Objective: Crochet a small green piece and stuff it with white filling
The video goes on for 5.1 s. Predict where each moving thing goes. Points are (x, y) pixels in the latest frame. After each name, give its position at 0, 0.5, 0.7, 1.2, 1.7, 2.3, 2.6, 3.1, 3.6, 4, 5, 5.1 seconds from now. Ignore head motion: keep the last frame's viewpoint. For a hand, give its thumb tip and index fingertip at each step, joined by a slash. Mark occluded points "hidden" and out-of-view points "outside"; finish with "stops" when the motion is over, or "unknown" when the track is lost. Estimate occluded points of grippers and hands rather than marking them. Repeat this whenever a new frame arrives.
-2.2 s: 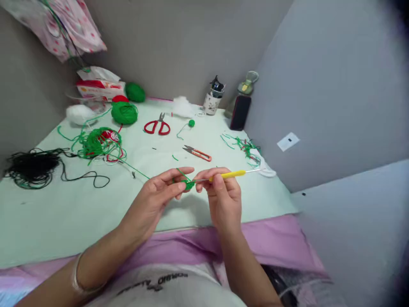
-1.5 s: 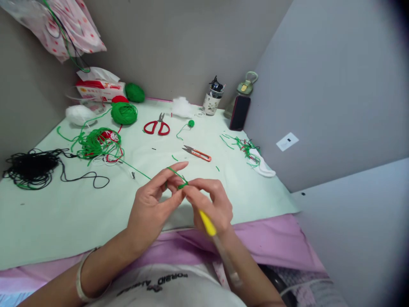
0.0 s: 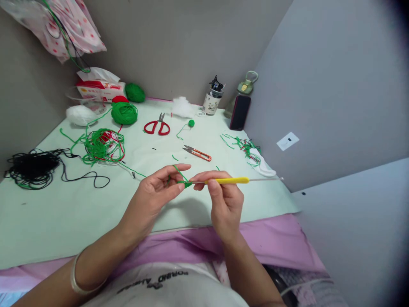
yellow-handled crochet hook: (230, 181) (232, 192) (224, 184) (230, 180) (227, 183) (230, 186) (229, 197) (221, 217) (227, 199) (234, 180) (210, 217) (199, 220)
left hand: (187, 182)/(189, 167) (188, 178)/(191, 167) (193, 183)/(192, 165) (188, 179)/(190, 166) (190, 180)/(190, 161) (191, 181)/(192, 168) (194, 181)/(193, 169) (192, 180)/(188, 163) (195, 185)/(187, 156) (188, 177)/(193, 164) (192, 187)/(187, 163) (194, 186)/(191, 164)
right hand: (210, 179)/(198, 180) (207, 185)/(196, 180) (204, 179)/(193, 180) (209, 177)/(198, 179) (207, 180)/(198, 178) (208, 181)/(196, 182) (204, 187)/(195, 185) (199, 193)/(190, 187) (201, 190)/(190, 186) (216, 177)/(205, 177) (193, 196)/(181, 188) (191, 194)/(179, 187)

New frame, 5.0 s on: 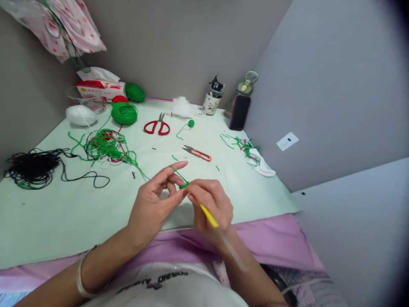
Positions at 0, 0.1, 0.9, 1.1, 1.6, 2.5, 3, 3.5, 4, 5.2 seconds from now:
yellow-handled crochet hook: (210, 217) (199, 220) (230, 181) (227, 182) (232, 186) (210, 212) (226, 175) (231, 183) (236, 186) (230, 181)
left hand: (191, 187)/(187, 163) (194, 187)/(190, 164) (189, 180)/(191, 167) (191, 184)/(194, 170) (189, 185)/(190, 169) (190, 178)/(195, 171) (191, 183)/(193, 169) (186, 185)/(190, 170) (189, 179)/(191, 164) (190, 182)/(194, 170)
right hand: (192, 196)/(181, 188) (191, 194)/(178, 187) (210, 178)/(200, 179) (206, 177)/(198, 178) (210, 184)/(197, 183) (198, 190)/(185, 185) (212, 174)/(201, 177) (212, 180)/(198, 182) (214, 181)/(202, 182) (213, 178)/(203, 178)

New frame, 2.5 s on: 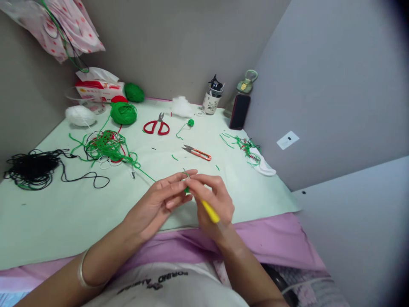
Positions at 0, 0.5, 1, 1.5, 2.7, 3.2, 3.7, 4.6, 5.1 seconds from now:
yellow-handled crochet hook: (210, 211) (226, 174) (231, 182) (236, 185) (230, 180) (233, 185) (234, 186) (230, 194) (231, 202)
small green crochet piece: (188, 189) (189, 184) (185, 184) (185, 182) (187, 185) (188, 185) stops
left hand: (190, 178)/(195, 171) (191, 182)/(193, 168) (186, 184)/(190, 169) (188, 179)/(191, 164) (190, 181)/(194, 169) (191, 184)/(190, 180) (191, 184)/(191, 181) (195, 184)/(192, 163) (194, 182)/(194, 169)
right hand: (198, 190)/(185, 184) (212, 173)/(201, 176) (212, 179)/(198, 181) (214, 180)/(202, 181) (213, 177)/(203, 178) (213, 180)/(201, 180) (212, 180)/(201, 181) (208, 183)/(199, 181) (208, 191)/(200, 186)

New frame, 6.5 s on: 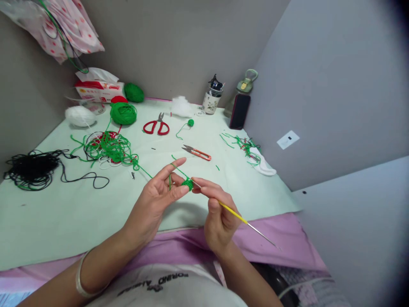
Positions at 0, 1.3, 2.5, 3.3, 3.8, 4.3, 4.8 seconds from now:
yellow-handled crochet hook: (233, 212) (224, 221) (233, 184) (230, 187) (234, 182) (230, 179) (234, 193)
left hand: (194, 184)/(186, 157) (191, 177)/(189, 183) (192, 187)/(184, 157) (193, 183)/(190, 161) (190, 180)/(192, 165) (190, 184)/(191, 167) (186, 186)/(190, 168)
right hand: (210, 199)/(202, 191) (205, 201)/(196, 193) (221, 182)/(207, 185) (212, 181)/(200, 183) (217, 179)/(206, 179) (218, 177)/(205, 180) (209, 187)/(197, 184)

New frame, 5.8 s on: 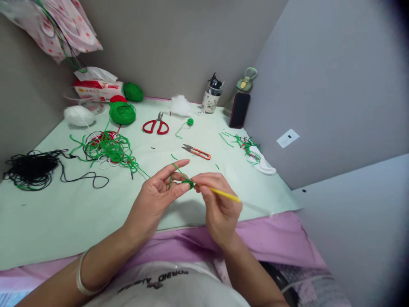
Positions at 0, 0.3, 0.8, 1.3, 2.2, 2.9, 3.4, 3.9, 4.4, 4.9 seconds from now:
yellow-handled crochet hook: (224, 194) (236, 182) (228, 177) (236, 201) (218, 214) (236, 181) (229, 176) (232, 189) (219, 215) (207, 213)
small green crochet piece: (189, 184) (184, 181) (189, 186) (185, 186) (190, 192) (183, 179) (186, 185) (185, 185) (190, 192) (189, 190)
left hand: (193, 181)/(189, 161) (188, 178)/(191, 168) (189, 183)/(190, 168) (187, 185)/(187, 170) (191, 182)/(193, 168) (186, 177)/(189, 166) (189, 182)/(189, 168) (188, 183)/(190, 170) (192, 183)/(193, 167) (192, 181)/(193, 167)
right hand: (200, 187)/(190, 182) (218, 178)/(205, 178) (215, 175)/(203, 179) (210, 194)/(199, 188) (200, 194)/(188, 187) (217, 177)/(206, 175) (217, 173)/(204, 179) (209, 185)/(196, 183) (200, 194)/(188, 187) (195, 192)/(185, 186)

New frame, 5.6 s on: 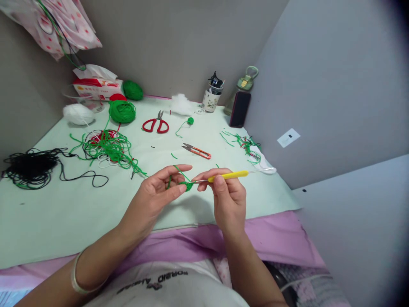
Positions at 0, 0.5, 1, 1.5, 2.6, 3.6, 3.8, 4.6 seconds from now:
yellow-handled crochet hook: (229, 176) (202, 222) (224, 193) (225, 181) (226, 193) (231, 194) (205, 218) (237, 185)
small green crochet piece: (187, 186) (189, 185) (191, 184) (190, 185) (191, 183) (185, 184) (184, 183) (182, 179)
right hand: (217, 174)/(203, 178) (194, 195)/(182, 187) (199, 185)/(190, 179) (206, 176)/(197, 176) (200, 186)/(190, 179) (207, 188)/(193, 184) (194, 195)/(182, 187) (214, 179)/(205, 176)

